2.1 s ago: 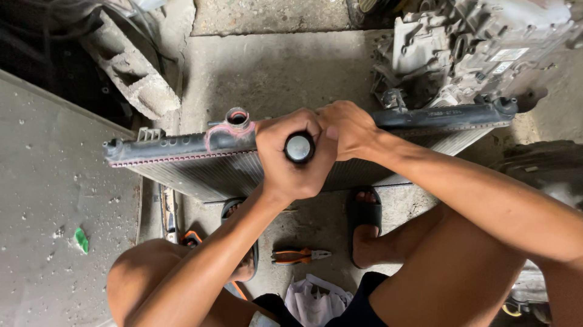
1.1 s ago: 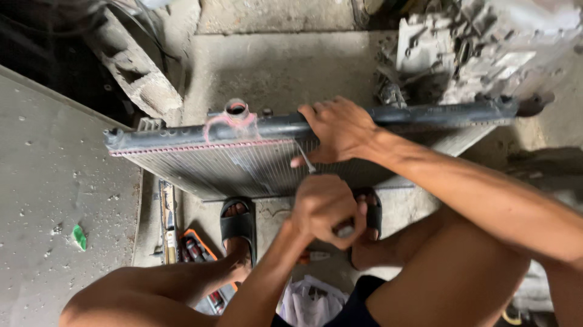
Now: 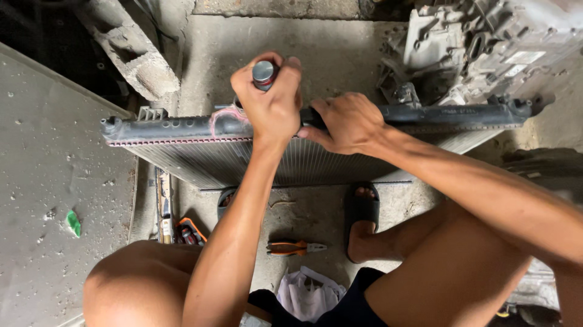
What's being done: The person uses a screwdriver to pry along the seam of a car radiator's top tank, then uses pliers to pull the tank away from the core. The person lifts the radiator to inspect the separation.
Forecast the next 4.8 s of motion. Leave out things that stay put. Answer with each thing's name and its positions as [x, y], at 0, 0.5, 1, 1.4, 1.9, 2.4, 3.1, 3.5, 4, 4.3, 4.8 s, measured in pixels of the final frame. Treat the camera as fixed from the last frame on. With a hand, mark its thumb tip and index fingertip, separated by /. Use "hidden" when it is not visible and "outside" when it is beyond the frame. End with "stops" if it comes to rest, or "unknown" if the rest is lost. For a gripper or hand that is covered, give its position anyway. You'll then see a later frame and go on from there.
screwdriver with red and black handle and metal cap: [266, 78] [272, 54] [272, 44] [273, 37] [280, 54] [300, 76] [306, 99] [303, 85] [318, 62] [316, 54] [313, 43]
left hand: [293, 62]/[286, 86] [294, 44]/[284, 64] [291, 30]/[285, 54] [293, 19]/[290, 46] [293, 17]/[285, 35] [321, 61]/[313, 80] [329, 79]/[317, 102] [329, 69]/[319, 89] [341, 57]/[325, 75] [338, 50]/[324, 71] [336, 36]/[327, 50]
right hand: [303, 135]/[325, 115] [299, 125]/[319, 105] [298, 122]/[325, 109] [296, 119]/[325, 108] [296, 118]/[323, 106] [313, 128]/[331, 125] [330, 126]/[334, 121] [328, 123]/[339, 126] [322, 116]/[336, 124] [324, 108]/[340, 117] [309, 99]/[333, 124]

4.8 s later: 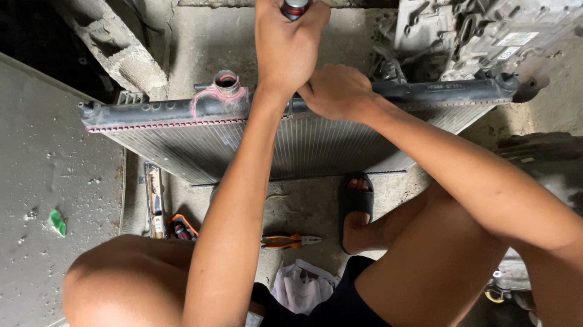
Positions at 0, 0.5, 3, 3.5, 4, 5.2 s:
screwdriver with red and black handle and metal cap: [293, 15] [292, 95] hidden hidden [291, 81] [184, 44]

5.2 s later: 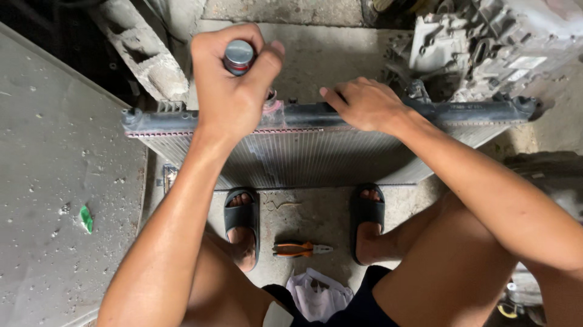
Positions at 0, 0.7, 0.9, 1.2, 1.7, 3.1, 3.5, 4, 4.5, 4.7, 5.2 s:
screwdriver with red and black handle and metal cap: [239, 62] [271, 67] [266, 64] [228, 60] [202, 58] [209, 42] [212, 42] [212, 43] [187, 53] [201, 61] [204, 61]
left hand: [276, 42]/[255, 73] [303, 54]/[280, 80] [297, 53]/[272, 78] [261, 45]/[240, 72] [233, 37]/[224, 70] [222, 21]/[221, 48] [224, 20]/[224, 46] [223, 22]/[223, 49] [219, 34]/[208, 69] [236, 46]/[220, 77] [237, 53]/[219, 81]
right hand: [323, 89]/[340, 110] [308, 99]/[331, 109] [306, 99]/[331, 111] [309, 98]/[333, 115] [311, 96]/[338, 118] [313, 93]/[334, 111] [315, 93]/[338, 112] [317, 92]/[340, 112] [319, 92]/[337, 109] stops

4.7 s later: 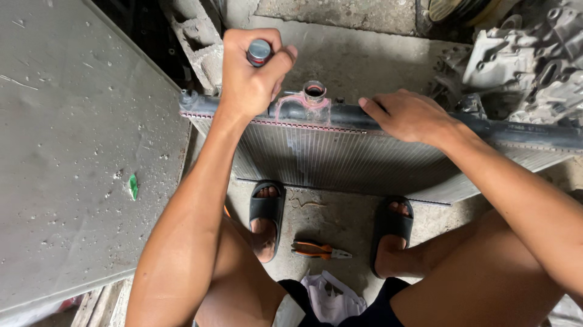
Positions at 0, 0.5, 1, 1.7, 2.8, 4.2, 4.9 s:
screwdriver with red and black handle and metal cap: [259, 57] [261, 58] [252, 43] [256, 40] [271, 58] stops
left hand: [293, 47]/[273, 74] [292, 53]/[271, 78] [278, 21]/[273, 46] [279, 11]/[273, 48] outside/[277, 29] outside/[279, 20] outside/[278, 19]

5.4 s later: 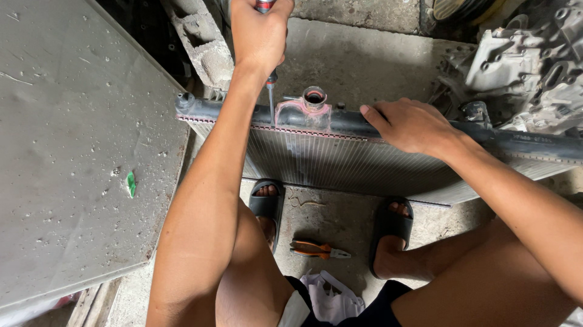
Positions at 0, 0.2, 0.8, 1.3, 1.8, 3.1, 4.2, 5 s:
screwdriver with red and black handle and metal cap: [270, 62] [270, 61] [272, 56] [263, 38] [273, 37] [271, 35] [263, 31] [343, 38]
left hand: outside/[278, 20] outside/[279, 19] outside/[279, 3] outside/[273, 25] outside/[280, 30] outside/[277, 26] outside/[273, 18] [379, 12]/[361, 46]
right hand: [365, 108]/[380, 130] [365, 108]/[379, 130] [367, 109]/[379, 128] [365, 104]/[377, 124] [367, 103]/[380, 125] [365, 104]/[379, 125] [364, 104]/[378, 122] [386, 112]/[391, 102]

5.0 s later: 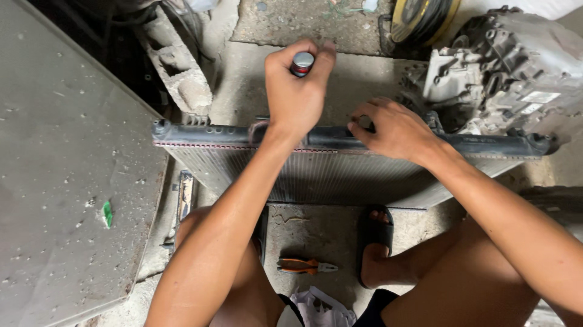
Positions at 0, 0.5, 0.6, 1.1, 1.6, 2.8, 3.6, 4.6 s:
screwdriver with red and black handle and metal cap: [302, 68] [356, 93] [357, 102] [352, 128] [365, 135] [339, 80] [343, 123] [350, 109]
left hand: [330, 45]/[318, 74] [381, 64]/[370, 91] [384, 73]/[372, 99] [379, 99]/[364, 122] [390, 109]/[372, 129] [361, 61]/[350, 83] [366, 96]/[352, 118] [384, 93]/[368, 114]
right hand: [351, 129]/[356, 120] [350, 167]/[355, 136] [352, 164]/[357, 137] [357, 155]/[362, 139] [358, 152]/[368, 146] [334, 140]/[353, 125] [353, 151]/[362, 139] [349, 153]/[364, 151]

